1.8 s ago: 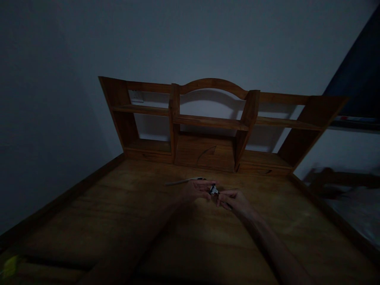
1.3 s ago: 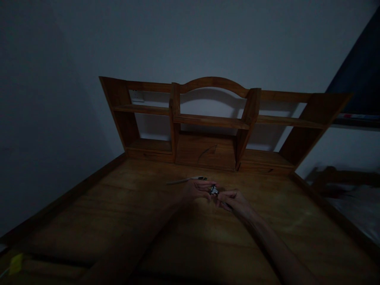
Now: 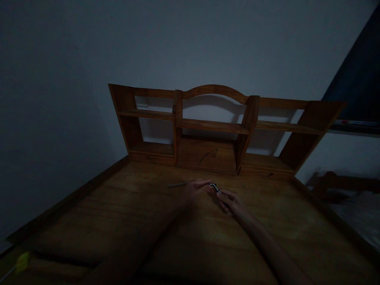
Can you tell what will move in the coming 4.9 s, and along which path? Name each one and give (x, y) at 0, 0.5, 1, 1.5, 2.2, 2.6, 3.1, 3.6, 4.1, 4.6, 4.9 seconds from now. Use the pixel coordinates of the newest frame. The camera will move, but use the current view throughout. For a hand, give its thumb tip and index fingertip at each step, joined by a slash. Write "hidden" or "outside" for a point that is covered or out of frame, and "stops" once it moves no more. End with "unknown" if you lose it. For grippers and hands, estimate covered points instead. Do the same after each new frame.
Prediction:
black and silver razor: (220, 197) (222, 196) (225, 193) (224, 192) (228, 196) stops
left hand: (209, 187)/(212, 181) (213, 189)/(215, 183) (201, 175)/(210, 182) (202, 177)/(209, 182) (202, 180)/(208, 182) (216, 194)/(218, 180) (218, 201)/(219, 182) stops
right hand: (219, 194)/(214, 195) (222, 189)/(218, 195) (225, 187)/(219, 195) (225, 187)/(221, 192) (228, 185)/(224, 194) (224, 189)/(221, 190) (228, 186)/(222, 194) (228, 185)/(224, 197) (227, 186)/(225, 199) (231, 184)/(226, 196) (229, 184)/(225, 197)

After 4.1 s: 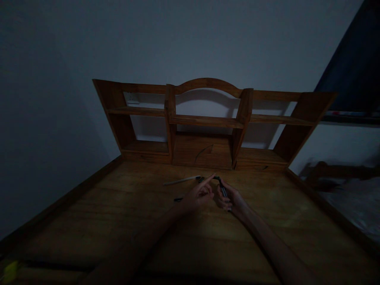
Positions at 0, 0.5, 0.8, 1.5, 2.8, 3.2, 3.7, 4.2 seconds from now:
black and silver razor: (224, 192) (226, 189) (225, 189) (225, 190) (225, 184) (226, 184) (222, 185) (222, 185)
left hand: (214, 196)/(214, 177) (215, 198)/(215, 178) (215, 198)/(215, 178) (215, 199)/(215, 178) (209, 188)/(207, 173) stops
right hand: (222, 181)/(220, 194) (226, 179)/(222, 191) (225, 179)/(221, 192) (224, 180)/(220, 193) (225, 179)/(220, 180) stops

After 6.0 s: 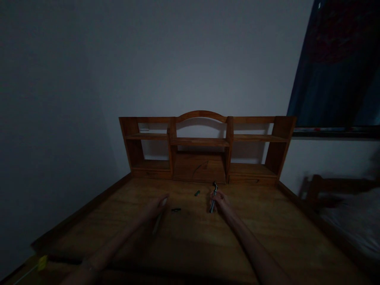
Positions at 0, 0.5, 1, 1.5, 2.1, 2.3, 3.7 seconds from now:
small razor blade cartridge: (197, 193) (194, 194) (191, 194) (176, 202) (176, 206) (174, 206) hidden
left hand: (167, 202)/(168, 194) (199, 194)/(197, 191) (191, 198)/(189, 196) (176, 205)/(173, 203) (176, 205)/(177, 205) (175, 206)/(176, 205) unknown

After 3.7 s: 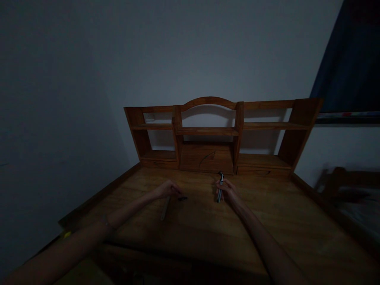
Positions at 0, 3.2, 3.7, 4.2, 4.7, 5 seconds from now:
black and silver razor: (220, 188) (317, 215) (315, 212) stops
white toothbrush: (166, 206) (279, 206) (271, 198) stops
small razor blade cartridge: hidden (294, 222) (286, 219) (279, 217) stops
razor cartridge plastic case: (183, 199) (183, 199) (289, 223) (287, 221) (293, 215) (294, 218)
right hand: (218, 185)/(217, 183) (318, 215)/(315, 215) (302, 230)/(295, 224) (296, 227)/(294, 223) (296, 212)/(293, 211) (304, 213)/(307, 216)

